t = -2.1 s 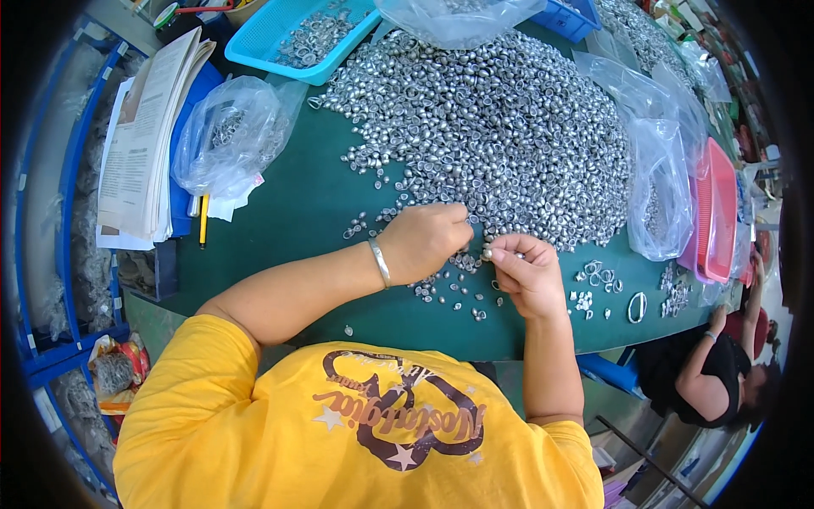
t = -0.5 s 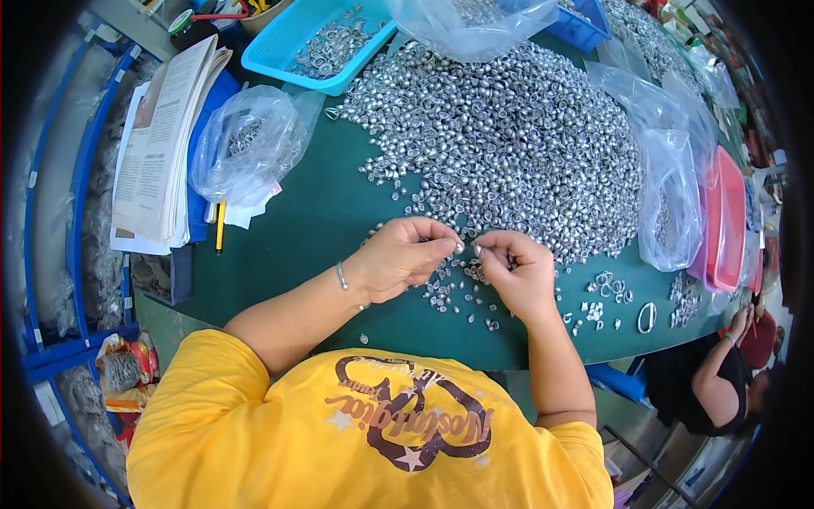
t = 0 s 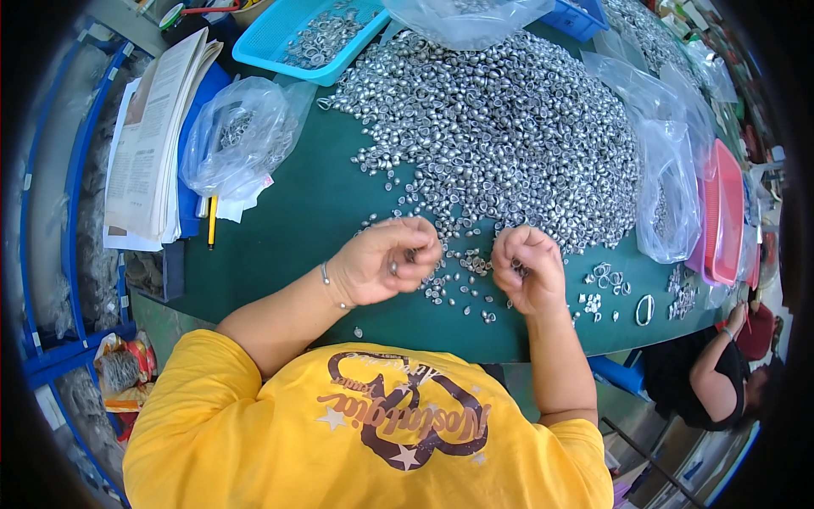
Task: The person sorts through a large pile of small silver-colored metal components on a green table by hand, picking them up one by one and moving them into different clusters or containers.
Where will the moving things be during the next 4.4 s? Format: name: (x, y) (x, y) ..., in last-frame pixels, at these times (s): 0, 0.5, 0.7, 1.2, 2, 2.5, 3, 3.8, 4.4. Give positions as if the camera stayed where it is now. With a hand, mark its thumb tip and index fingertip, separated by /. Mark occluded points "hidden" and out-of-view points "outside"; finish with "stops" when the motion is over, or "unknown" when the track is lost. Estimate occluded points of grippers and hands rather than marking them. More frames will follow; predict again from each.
handful of small silver metal pieces: (404, 258) hidden hidden hidden (446, 231) hidden hidden hidden hidden
handful of small silver metal pieces: (518, 266) (506, 252) (502, 247) (512, 248) (529, 250) (511, 239) (493, 229) hidden hidden
left hand: (430, 237)/(433, 244) (464, 220)/(461, 214) (462, 221)/(461, 217) (455, 219)/(447, 217) (432, 229)/(446, 224) (426, 202)/(429, 195) (405, 235)/(404, 232) (410, 219)/(421, 199) (432, 211)/(431, 204)
right hand: (517, 246)/(512, 247) (487, 237)/(485, 232) (506, 238)/(500, 245) (484, 207)/(489, 206) (534, 242)/(532, 239) (461, 205)/(461, 199) (502, 230)/(497, 228) (458, 256)/(435, 231) (475, 218)/(472, 211)

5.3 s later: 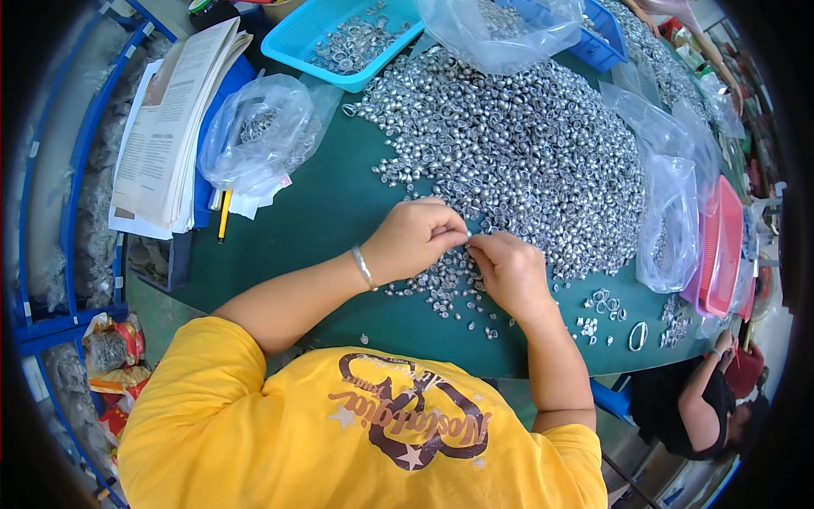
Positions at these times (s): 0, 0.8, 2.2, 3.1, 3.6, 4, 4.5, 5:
handful of small silver metal pieces: hidden hidden (455, 232) (412, 245) (432, 265) hidden hidden hidden
handful of small silver metal pieces: hidden hidden hidden (487, 238) (466, 251) (506, 137) (535, 25) hidden
left hand: (460, 240)/(459, 232) (467, 245)/(470, 238) (450, 226)/(451, 233) (425, 212)/(428, 228) (454, 235)/(463, 240) (502, 251)/(510, 230) (398, 218)/(402, 201) (397, 218)/(398, 215)
right hand: (477, 249)/(476, 244) (485, 254)/(489, 252) (502, 239)/(501, 232) (493, 240)/(484, 234) (480, 233)/(470, 233) (488, 214)/(467, 205) outside unknown

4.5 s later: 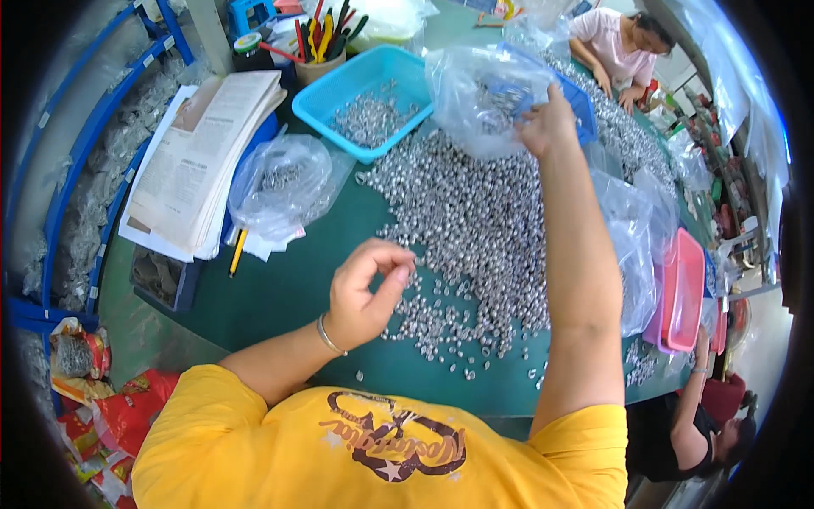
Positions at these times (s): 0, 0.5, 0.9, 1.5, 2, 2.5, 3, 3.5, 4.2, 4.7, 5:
handful of small silver metal pieces: hidden hidden hidden hidden hidden hidden (456, 323) (463, 328) (473, 333) stops
handful of small silver metal pieces: hidden hidden hidden hidden hidden (488, 352) (522, 353) (485, 346) (496, 350) (503, 353) (500, 347)
left hand: (402, 272)/(407, 259) (394, 274)/(395, 272) (408, 287)/(411, 282) (440, 319)/(443, 312) (455, 342)/(462, 337) (471, 344)/(481, 337) (451, 322)/(460, 321) (452, 323)/(463, 320) (469, 318)/(470, 313) (473, 336)/(477, 329) (473, 341)/(476, 333)

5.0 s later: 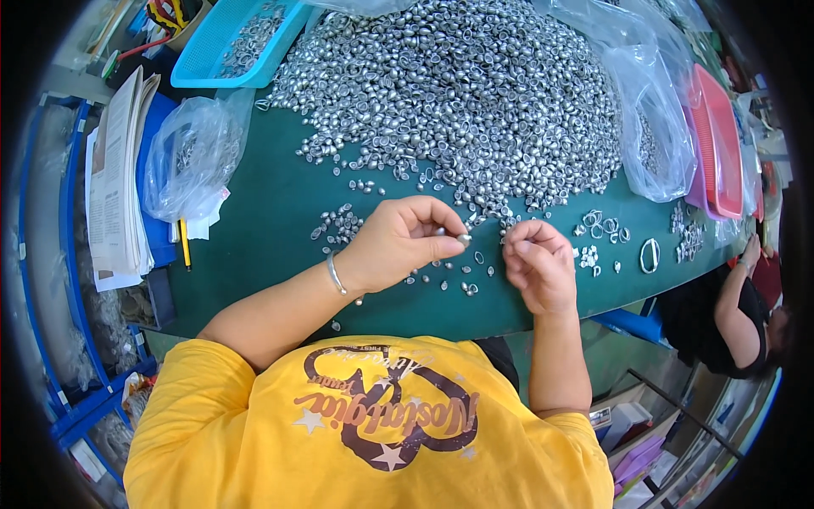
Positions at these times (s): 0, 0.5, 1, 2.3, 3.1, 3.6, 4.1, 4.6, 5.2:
handful of small silver metal pieces: (463, 238) (411, 230) (429, 206) hidden hidden (446, 220) (451, 217) (418, 233) hidden
handful of small silver metal pieces: (503, 242) (493, 229) hidden hidden (501, 198) (549, 230) (534, 231) (520, 231) (516, 230)
left hand: (458, 245)/(461, 233) (438, 241)/(443, 230) (444, 209)/(443, 205) (426, 222)/(433, 215) (474, 185)/(477, 176) (436, 214)/(448, 210) (436, 214)/(448, 208) (417, 218)/(431, 216) (422, 195)/(425, 183)
right hand: (517, 238)/(512, 231) (495, 235)/(496, 226) (497, 216)/(496, 214) (495, 179)/(498, 169) (506, 200)/(499, 191) (547, 198)/(534, 199) (496, 191)/(492, 190) (527, 208)/(511, 204) (494, 204)/(494, 201)

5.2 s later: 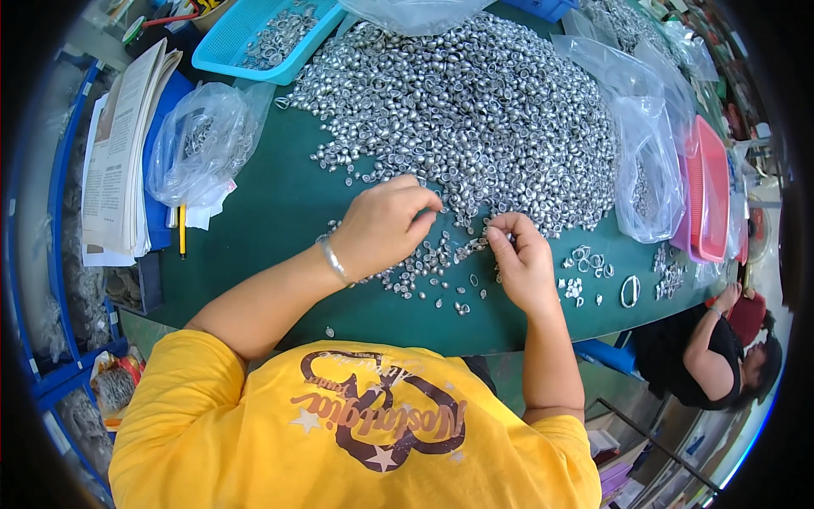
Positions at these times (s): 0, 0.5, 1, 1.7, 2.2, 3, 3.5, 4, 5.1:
handful of small silver metal pieces: hidden hidden (419, 213) (426, 237) (407, 229) (411, 220) (413, 214) hidden (402, 225)
handful of small silver metal pieces: (512, 258) (509, 256) (503, 247) (493, 234) (485, 267) hidden hidden hidden hidden
left hand: (428, 216)/(432, 205) (439, 203)/(441, 197) (448, 224)/(443, 224) (433, 215)/(436, 226) (422, 213)/(427, 209) (424, 214)/(429, 205) (398, 210)/(412, 207) (376, 191)/(382, 187) (387, 225)/(387, 220)
right hand: (493, 231)/(493, 229) (513, 236)/(506, 234) (504, 201)/(506, 194) (497, 223)/(488, 215) (500, 235)/(481, 236) (459, 205)/(461, 200) (449, 212)/(450, 207) (432, 225)/(435, 216) (402, 235)/(400, 216)

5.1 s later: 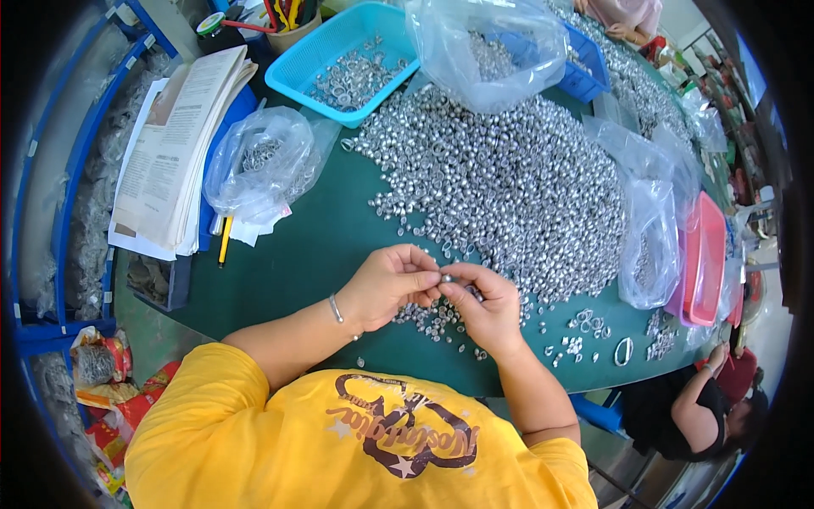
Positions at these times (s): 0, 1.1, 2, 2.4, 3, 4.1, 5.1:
small silver oval metal piece: hidden hidden hidden (497, 312) (511, 326) hidden hidden
left hand: (433, 275)/(433, 271) (377, 253)/(377, 248) (453, 286)/(462, 286) (447, 285)/(454, 284) (461, 303)/(466, 303) (467, 280)/(469, 268) (447, 237)/(446, 241)
right hand: (444, 286)/(445, 269) (548, 28)/(536, 26) (496, 310)/(493, 303) (502, 317)/(503, 307) (508, 321)/(503, 313) (507, 284)/(502, 281) (499, 273)/(496, 272)

